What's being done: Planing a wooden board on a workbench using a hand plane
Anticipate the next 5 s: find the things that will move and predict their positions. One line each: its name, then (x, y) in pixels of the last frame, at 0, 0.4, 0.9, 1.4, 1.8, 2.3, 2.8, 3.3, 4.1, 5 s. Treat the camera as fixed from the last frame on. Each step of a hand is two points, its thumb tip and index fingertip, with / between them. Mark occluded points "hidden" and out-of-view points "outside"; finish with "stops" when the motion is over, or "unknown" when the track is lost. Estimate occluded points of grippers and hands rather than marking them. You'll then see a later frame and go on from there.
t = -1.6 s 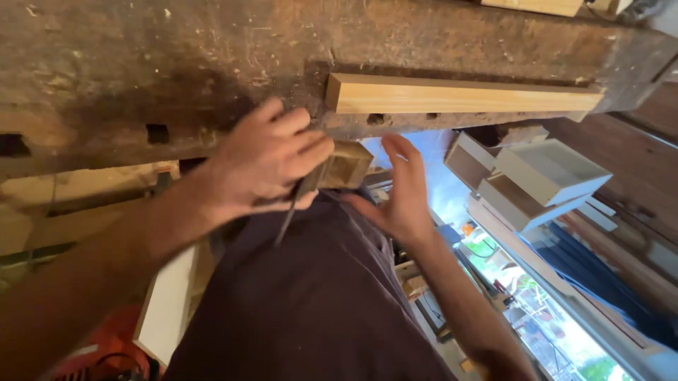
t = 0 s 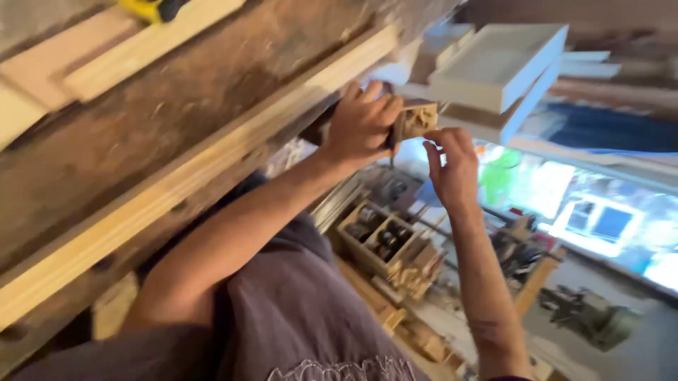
wooden hand plane: (400, 120) (260, 280) (75, 378) (185, 263) (453, 34) (412, 142) (237, 306) (186, 376) outside outside
long pine board: (201, 178) (201, 178) (201, 178) (201, 178) (201, 178) (201, 178) (201, 178) (201, 178) (250, 159) (231, 149)
curled wood shaving: (421, 120) (294, 256) hidden hidden hidden hidden hidden hidden hidden hidden
left hand: (399, 140)/(395, 117) (260, 305)/(249, 280) outside/(59, 358) (184, 266)/(182, 235) (449, 42)/(445, 32) (409, 163)/(406, 130) (258, 312)/(227, 285) outside/(172, 369) outside/(207, 380) outside
right hand: (425, 152)/(427, 145) (317, 245)/(319, 238) (139, 374)/(141, 305) (207, 248)/(198, 238) (442, 46)/(449, 29) (438, 145)/(442, 139) (343, 220)/(353, 200) (263, 237)/(251, 227) (245, 189)/(231, 162) (240, 159)/(233, 137)

